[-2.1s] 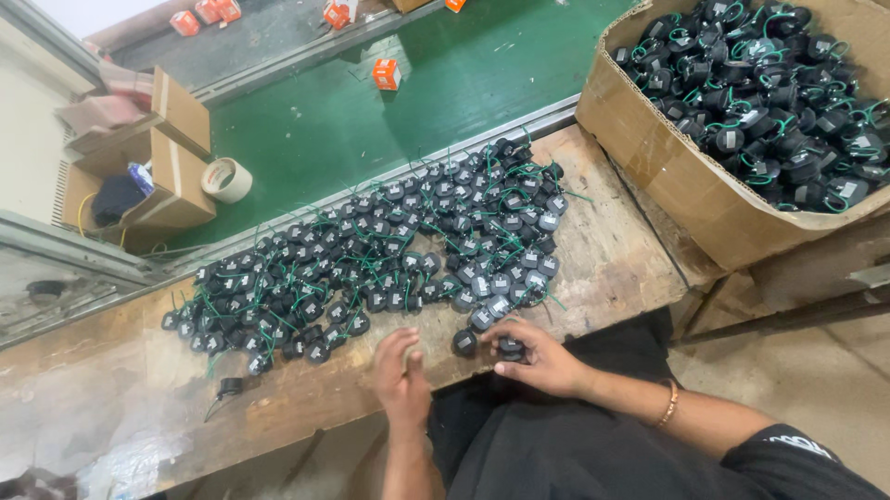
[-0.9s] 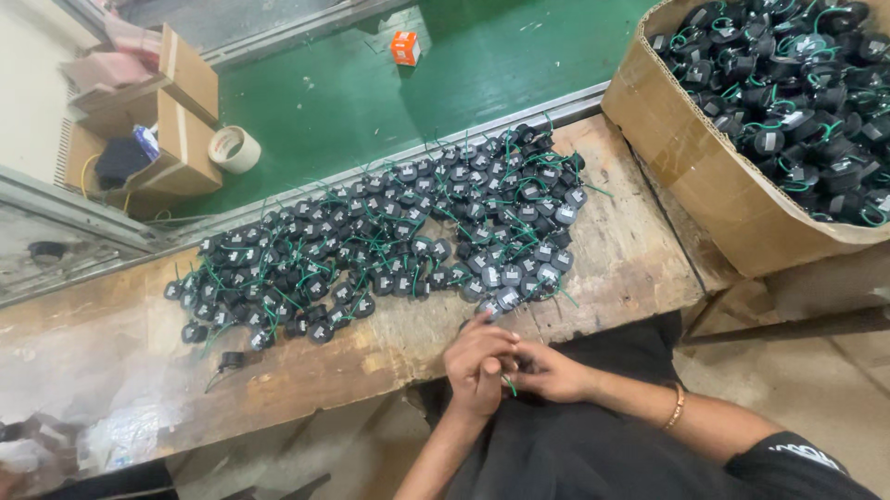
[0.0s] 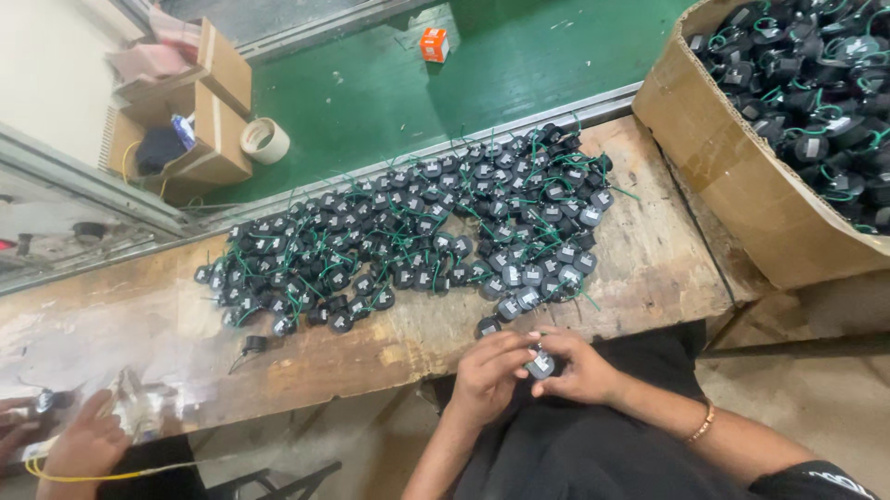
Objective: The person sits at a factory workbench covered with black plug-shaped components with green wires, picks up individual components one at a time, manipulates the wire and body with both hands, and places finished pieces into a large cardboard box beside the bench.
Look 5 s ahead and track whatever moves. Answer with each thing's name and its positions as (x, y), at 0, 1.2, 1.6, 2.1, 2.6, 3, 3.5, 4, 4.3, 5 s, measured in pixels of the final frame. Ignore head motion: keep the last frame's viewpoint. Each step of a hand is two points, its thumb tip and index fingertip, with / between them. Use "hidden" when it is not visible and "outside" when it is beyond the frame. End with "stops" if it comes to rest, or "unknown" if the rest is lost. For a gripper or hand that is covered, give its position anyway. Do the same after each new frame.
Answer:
black round component with green wire: (540, 364) (561, 357) (564, 348) (564, 355) (564, 360) (561, 362) (563, 351) (552, 349) (558, 341) (564, 336)
black round component with green wire: (382, 299) (387, 305) (398, 324) (533, 356) (534, 359) (532, 363) (536, 351) (528, 341) (535, 334) (542, 324)
black round component with green wire: hidden hidden (387, 304) (387, 304) (387, 304) (415, 308) (442, 327) (513, 366) (515, 357) (527, 349)
left hand: (525, 364)/(528, 353) (387, 318)/(383, 303) (392, 321)/(391, 311) (515, 350)/(512, 343) (379, 335)/(376, 341) (412, 326)/(380, 305) (440, 321)/(421, 309) (505, 340)/(499, 337) (507, 365)/(493, 355) (383, 322)/(379, 307)
right hand: (530, 395)/(528, 360) (532, 381)/(545, 357) (531, 368)/(531, 345) (532, 379)/(528, 349) (531, 385)/(522, 357) (529, 389)/(518, 363) (535, 377)/(522, 351) (527, 368)/(511, 334) (530, 367)/(518, 334) (544, 348)/(525, 322)

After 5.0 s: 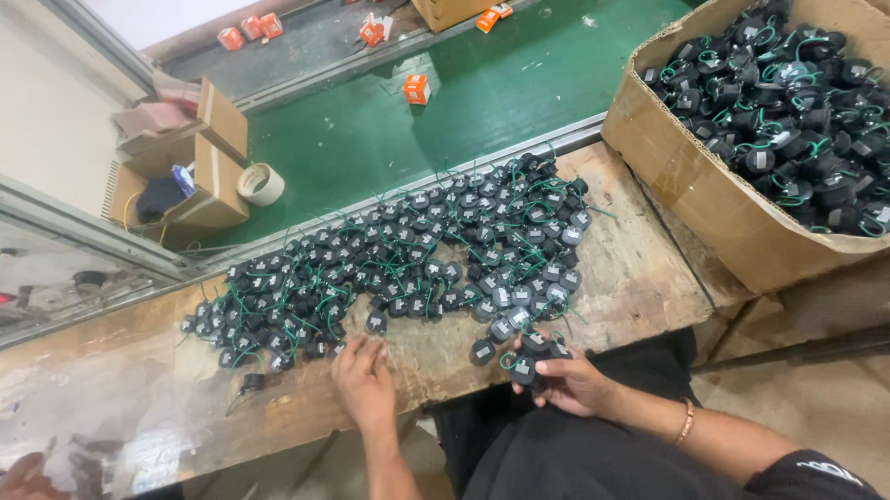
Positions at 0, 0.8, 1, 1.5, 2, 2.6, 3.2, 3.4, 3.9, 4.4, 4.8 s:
black round component with green wire: (559, 354) (561, 349) (565, 348) (555, 353) (556, 367) (566, 371) (866, 223) outside hidden hidden hidden
black round component with green wire: (375, 322) (382, 322) (380, 329) (511, 369) (516, 366) (520, 369) hidden hidden hidden hidden hidden
left hand: (380, 353)/(376, 338) (374, 346)/(374, 328) (370, 345)/(371, 331) (504, 347)/(496, 337) (514, 355)/(498, 359) (512, 358)/(510, 356) (422, 342)/(415, 331) (430, 341)/(421, 329) (432, 337)/(422, 325) (446, 341)/(438, 323) (489, 371)/(479, 336)
right hand: (540, 368)/(520, 344) (542, 362)/(525, 338) (545, 362)/(528, 337) (534, 372)/(521, 334) (525, 380)/(525, 342) (531, 383)/(533, 346) (793, 207)/(883, 166) outside (784, 42)/(784, 29) (614, 339)/(596, 327) (529, 386)/(517, 380)

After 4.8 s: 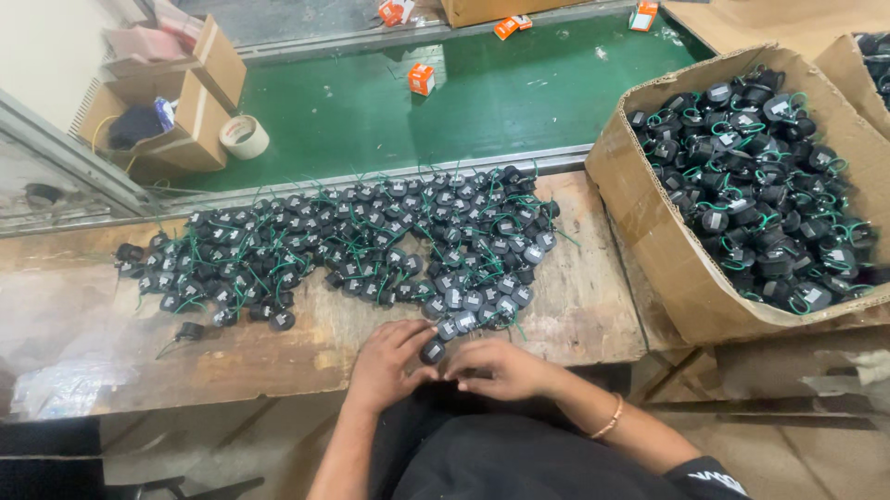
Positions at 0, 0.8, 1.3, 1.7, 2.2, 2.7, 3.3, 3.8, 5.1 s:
black round component with green wire: (432, 351) (455, 340) (460, 349) (449, 368) (457, 370) (464, 357) (466, 361) (461, 367) hidden
black round component with green wire: hidden (369, 291) (369, 291) (369, 291) (350, 311) (319, 339) (443, 348) (444, 368) hidden
black round component with green wire: hidden (352, 286) (352, 286) (352, 286) (339, 286) (348, 298) (348, 298) (348, 298) (462, 359)
left hand: (430, 368)/(427, 331) (441, 343)/(440, 335) (444, 355)/(453, 341) (433, 355)/(423, 342) (366, 309)/(352, 302) (331, 332)/(313, 309) (456, 350)/(443, 318) (450, 360)/(441, 355) (454, 346)/(456, 333)
right hand: (462, 389)/(452, 381) (447, 361)/(432, 312) (448, 366)/(443, 336) (448, 383)/(438, 352) (449, 380)/(431, 369) (449, 369)/(439, 355) (447, 376)/(441, 331) (443, 380)/(445, 357) (448, 385)/(443, 341)

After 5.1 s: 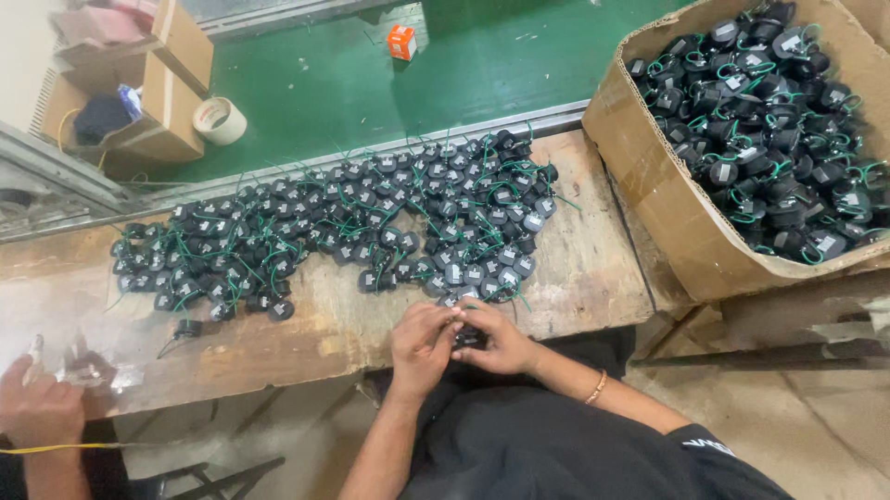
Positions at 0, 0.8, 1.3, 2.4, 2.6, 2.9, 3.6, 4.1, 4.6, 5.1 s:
black round component with green wire: (467, 336) (484, 345) (490, 327) (507, 312) (505, 318) (502, 322) (509, 309) (504, 311) (506, 317) (505, 325)
black round component with green wire: (369, 281) (369, 281) (402, 325) (484, 306) (482, 310) (478, 316) (487, 301) (485, 295) (484, 311) (482, 322)
black round component with green wire: hidden (387, 281) (387, 281) (388, 279) (386, 290) (379, 280) (342, 285) stops
black round component with green wire: hidden hidden hidden hidden hidden (281, 308) (286, 306) (466, 324) (472, 341) (471, 352)
left hand: (458, 322)/(459, 309) (376, 289)/(356, 265) (395, 316)/(389, 313) (395, 283)/(384, 261) (398, 290)/(388, 278) (385, 291)/(374, 276) (325, 298)/(322, 287) (448, 320)/(449, 314) (463, 345)/(472, 334) (474, 338)/(451, 337)
right hand: (455, 360)/(447, 318) (458, 366)/(470, 348) (458, 346)/(450, 305) (495, 326)/(473, 299) (489, 333)/(471, 305) (484, 341)/(465, 311) (495, 324)/(477, 296) (491, 325)/(473, 289) (480, 335)/(469, 307) (481, 343)/(470, 323)

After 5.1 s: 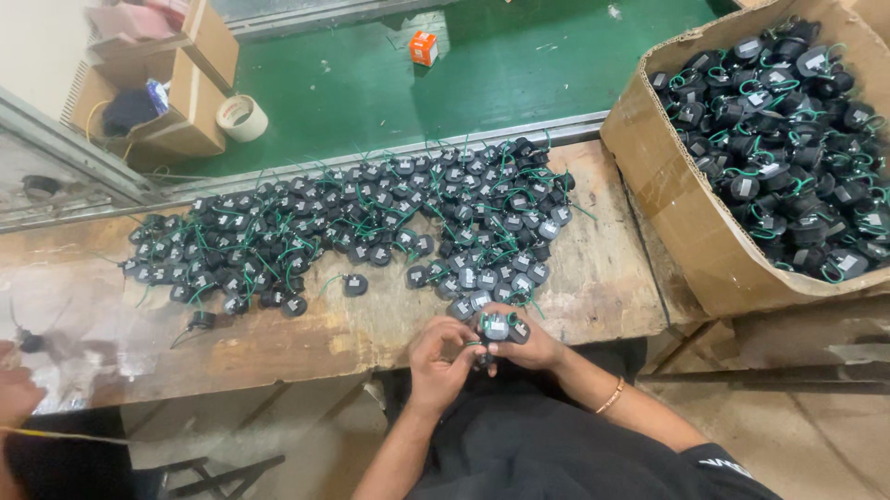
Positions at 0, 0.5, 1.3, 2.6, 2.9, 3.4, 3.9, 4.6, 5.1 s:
black round component with green wire: (355, 285) (355, 285) (380, 314) (495, 327) (491, 343) (467, 342) hidden hidden hidden
black round component with green wire: (481, 357) (488, 318) (485, 310) hidden hidden hidden hidden hidden hidden
black round component with green wire: hidden (358, 253) (358, 253) (358, 253) (362, 293) (433, 347) (477, 325) (483, 318) (490, 319)
left hand: (484, 343)/(462, 341) (343, 295)/(315, 283) (369, 308)/(366, 302) (375, 271)/(347, 247) (378, 281)/(363, 278) (428, 338)/(432, 328) (473, 330)/(491, 309) (473, 331)/(462, 322) (389, 296)/(380, 285)
right hand: (491, 348)/(480, 328) (508, 318)/(489, 290) (505, 323)/(491, 284) (512, 314)/(487, 284) (506, 334)/(482, 292) (483, 348)/(464, 291) (482, 348)/(462, 298) (476, 357)/(464, 307) (492, 364)/(464, 306)

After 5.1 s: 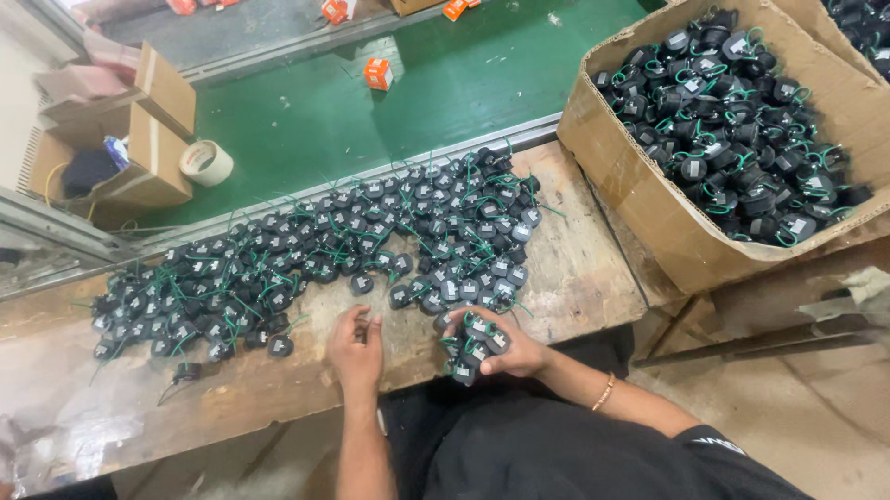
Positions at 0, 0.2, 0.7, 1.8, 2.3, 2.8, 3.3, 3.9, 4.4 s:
black round component with green wire: (477, 328) (505, 323) hidden hidden hidden hidden hidden hidden hidden
black round component with green wire: (362, 283) (362, 283) (362, 283) (365, 325) (458, 344) (465, 361) (468, 364) (467, 352) hidden
black round component with green wire: (400, 296) (400, 296) (400, 296) (400, 296) (400, 296) (400, 296) (388, 306) (441, 347) (467, 351)
left hand: (376, 320)/(366, 310) (378, 318)/(366, 307) (386, 319)/(373, 308) (363, 319)/(357, 313) (445, 349)/(442, 340) (425, 338)/(413, 333) (389, 313)/(374, 303) (446, 346)/(435, 332) (461, 359)/(454, 346)
right hand: (485, 372)/(450, 318) (506, 369)/(481, 309) (823, 184)/(865, 168) (449, 362)/(433, 336) (454, 368)/(433, 326) (454, 381)/(429, 333) (459, 374)/(439, 360) (457, 372)/(441, 338) (465, 374)/(458, 344)

